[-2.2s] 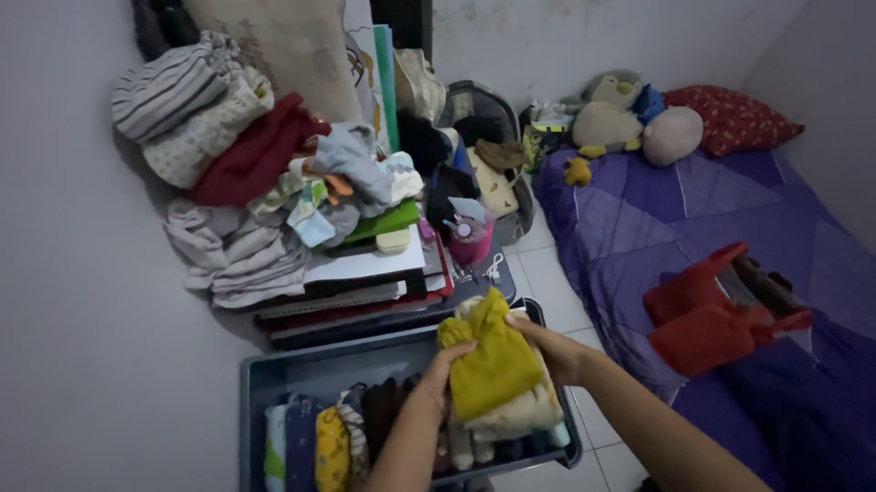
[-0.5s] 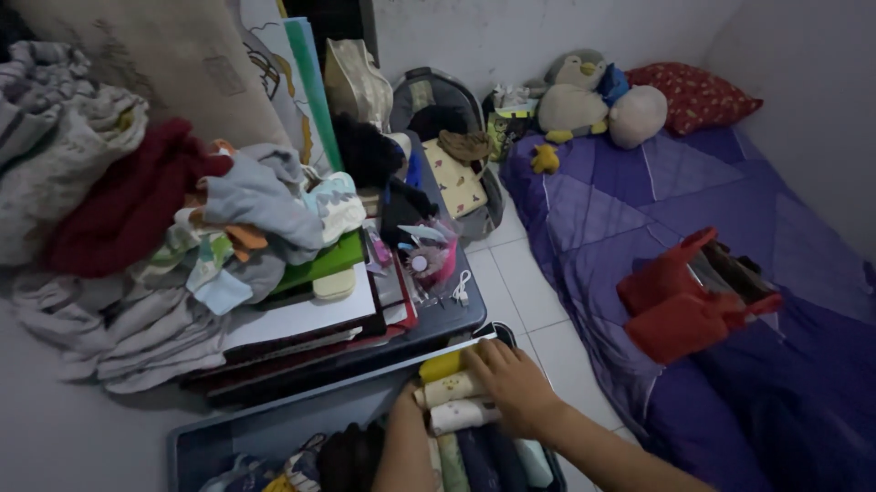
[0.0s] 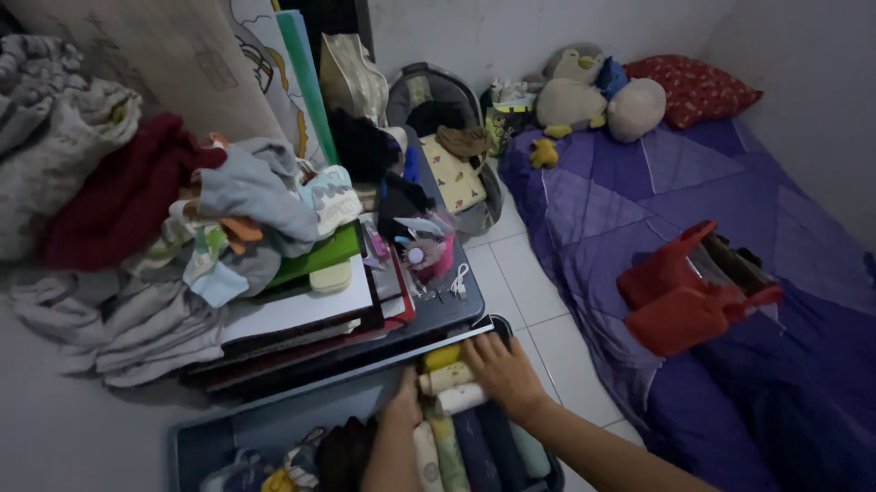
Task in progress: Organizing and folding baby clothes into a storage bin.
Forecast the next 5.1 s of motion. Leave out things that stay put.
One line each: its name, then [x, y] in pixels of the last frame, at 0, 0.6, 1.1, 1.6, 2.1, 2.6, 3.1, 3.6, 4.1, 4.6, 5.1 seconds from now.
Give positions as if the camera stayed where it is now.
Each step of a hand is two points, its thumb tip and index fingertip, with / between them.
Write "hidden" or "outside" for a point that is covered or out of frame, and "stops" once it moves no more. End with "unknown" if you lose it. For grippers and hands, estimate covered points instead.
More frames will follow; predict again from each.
stack of folded yellow, cream and white baby clothes: [450, 379] [464, 374] [472, 366] [455, 367] [456, 368] [451, 382] [470, 375] [465, 367] stops
left hand: [408, 355]/[427, 364] [480, 411]/[471, 357] [477, 402]/[428, 349] [424, 391]/[427, 392] [429, 377]/[416, 374] [433, 384]/[417, 368] [436, 394]/[431, 379] [455, 402]/[433, 376] [473, 408]/[419, 357] [465, 406]/[470, 374] [460, 409]/[472, 367]
right hand: [482, 369]/[467, 338] [509, 366]/[510, 346] [504, 393]/[502, 338] [489, 398]/[481, 341] [495, 392]/[479, 340] [479, 363]/[468, 343] [488, 412]/[463, 394] [484, 402]/[451, 393] [491, 354]/[484, 347] [482, 353]/[483, 347] [486, 358]/[485, 354]

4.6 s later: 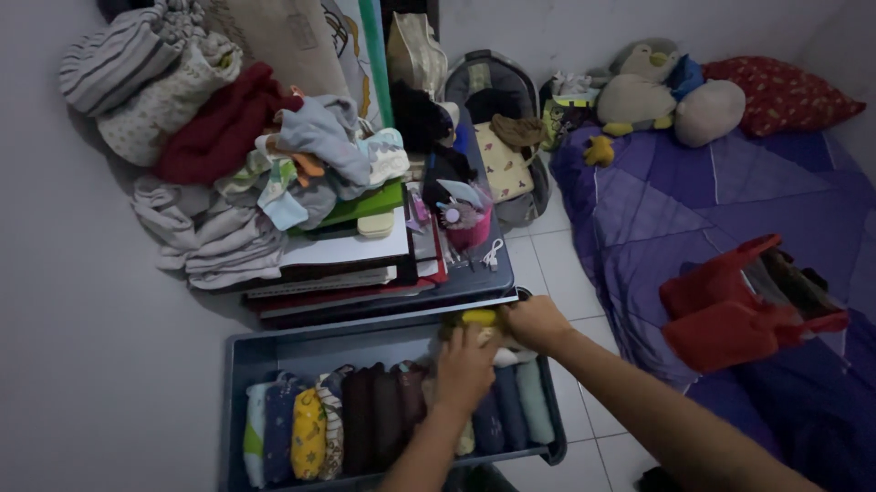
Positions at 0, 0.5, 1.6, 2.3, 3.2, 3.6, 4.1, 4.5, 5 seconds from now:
stack of folded striped and dotted baby clothes: [148, 82] [148, 82] [148, 82] [148, 82] [148, 82] [148, 82] [148, 82] [148, 82] [172, 88]
left hand: [487, 366]/[496, 338] [483, 367]/[500, 330] [496, 370]/[483, 348] [489, 378]/[462, 323] [483, 365]/[452, 309] [463, 309]/[460, 305] [156, 147]/[151, 130] [140, 151]/[180, 175] [102, 101]/[174, 116]
right hand: [510, 323]/[512, 318] [513, 329]/[513, 325] [533, 317]/[520, 300] [520, 336]/[537, 308] [520, 344]/[516, 303] [472, 302]/[480, 270] [272, 172]/[255, 118] [177, 69]/[187, 25] [141, 48]/[198, 46]

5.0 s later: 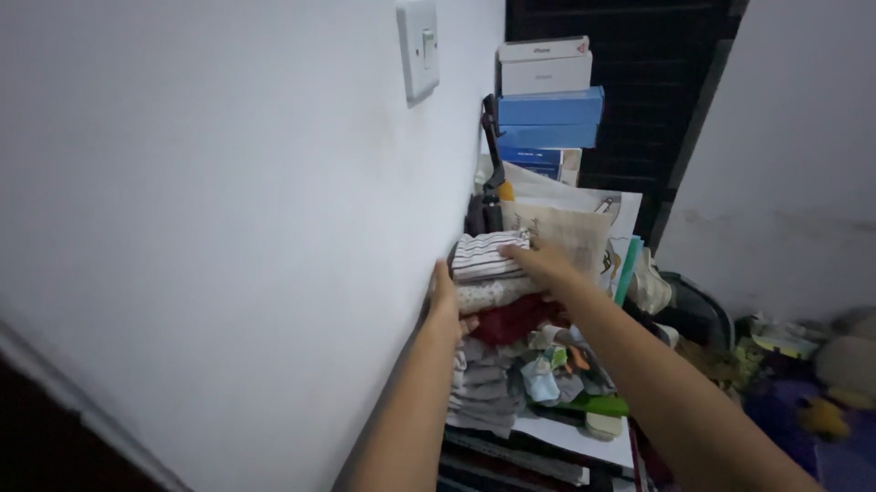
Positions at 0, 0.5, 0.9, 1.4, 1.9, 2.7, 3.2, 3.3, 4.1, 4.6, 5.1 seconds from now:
stack of folded striped and dotted baby clothes: [493, 269] [500, 255] [560, 301] outside outside outside outside outside outside stops
folded dark red garment: [513, 321] [513, 321] [513, 321] [513, 321] [513, 321] [513, 321] [513, 321] [513, 321] [513, 321] [514, 302] [512, 299]
left hand: [440, 262]/[467, 279] [479, 256]/[483, 259] [527, 327]/[512, 288] [673, 478]/[652, 440] outside outside outside outside outside [478, 312]/[481, 333] [488, 299]/[487, 307]
right hand: [500, 247]/[519, 247] [517, 260]/[524, 231] [592, 277]/[581, 266] [713, 470]/[699, 433] outside outside outside outside outside [553, 349]/[555, 340] [572, 367]/[568, 361]

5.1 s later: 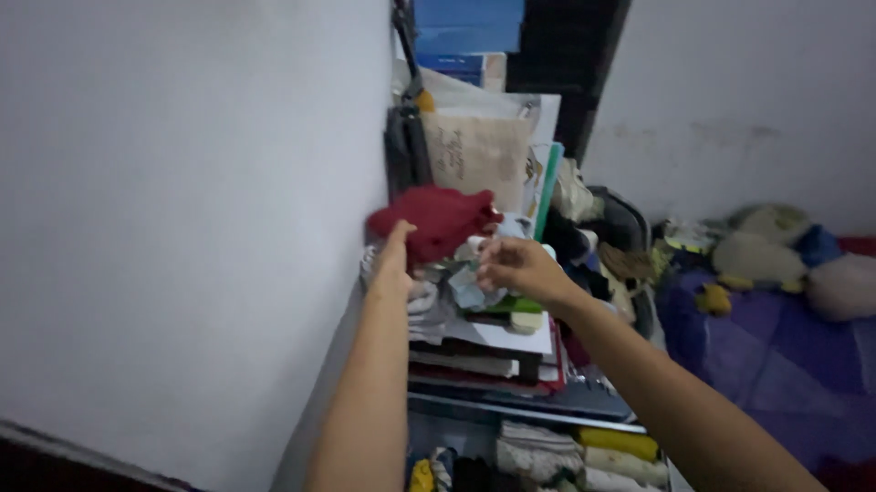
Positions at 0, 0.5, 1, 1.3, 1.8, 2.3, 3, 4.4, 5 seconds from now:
stack of folded striped and dotted baby clothes: [539, 452] [539, 452] [539, 452] [539, 452] [551, 453] [560, 453] [555, 458] outside outside
folded dark red garment: [434, 221] [454, 218] [571, 387] [602, 433] outside [636, 451] [697, 461] [575, 478] [572, 486]
left hand: [412, 224]/[413, 234] [406, 239]/[418, 215] [526, 394]/[533, 381] [529, 449]/[541, 427] [548, 448]/[545, 436] [532, 464]/[541, 431] [530, 474]/[532, 434] outside outside
right hand: [486, 273]/[483, 268] [566, 241]/[506, 272] [597, 375]/[576, 355] [634, 425]/[623, 392] [603, 480]/[589, 441] [666, 435]/[643, 400] [720, 445]/[710, 436] [566, 443]/[553, 445] [563, 446]/[547, 435]

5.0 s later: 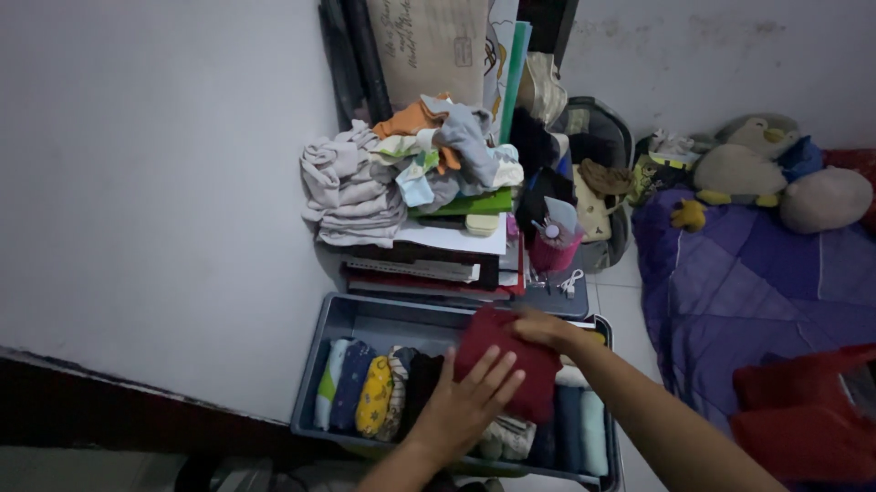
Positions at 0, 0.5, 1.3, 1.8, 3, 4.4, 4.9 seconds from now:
stack of folded striped and dotted baby clothes: [508, 436] [508, 436] [479, 406] [483, 391] [481, 372] [483, 346] [480, 329]
folded dark red garment: [508, 362] [504, 348] [499, 365] [496, 363] [511, 356] [507, 345] [491, 336]
left hand: [491, 411]/[517, 372] [474, 407]/[510, 332] [516, 325]/[515, 325] [510, 337]/[499, 345] [536, 359]/[516, 350] [489, 364]/[508, 333] [478, 357]/[480, 323]
right hand: [508, 333]/[496, 326] [568, 390]/[561, 411] [526, 399]/[504, 371] [544, 402]/[500, 367] [516, 384]/[496, 375] [468, 381]/[478, 372] [490, 376]/[485, 363]

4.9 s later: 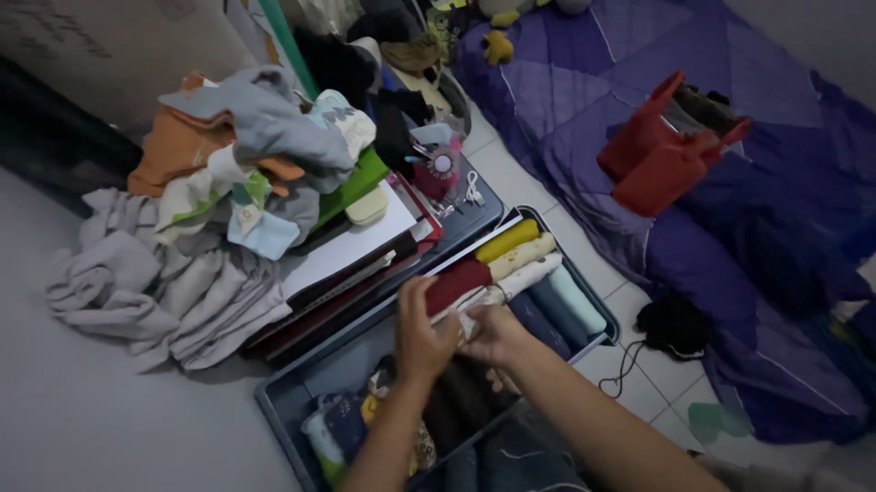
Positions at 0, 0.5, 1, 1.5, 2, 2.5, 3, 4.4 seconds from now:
stack of folded striped and dotted baby clothes: [467, 309] [444, 322] [442, 326] [442, 336] [436, 330] [430, 323] [428, 322] hidden
folded dark red garment: [456, 284] [434, 293] [434, 293] [434, 293] [434, 293] [434, 293] [434, 293] hidden
left hand: [456, 310]/[436, 278] [432, 352]/[399, 330] [432, 354]/[403, 328] [427, 330]/[414, 336] [420, 334]/[407, 329] [433, 338]/[406, 321] [415, 346]/[396, 316] [94, 282]/[22, 271]
right hand: [468, 309]/[454, 300] [449, 322]/[448, 306] [453, 313]/[441, 305] [471, 343]/[446, 331] [460, 329]/[437, 326] [458, 314]/[445, 304] [459, 307]/[437, 294] [142, 250]/[68, 225]

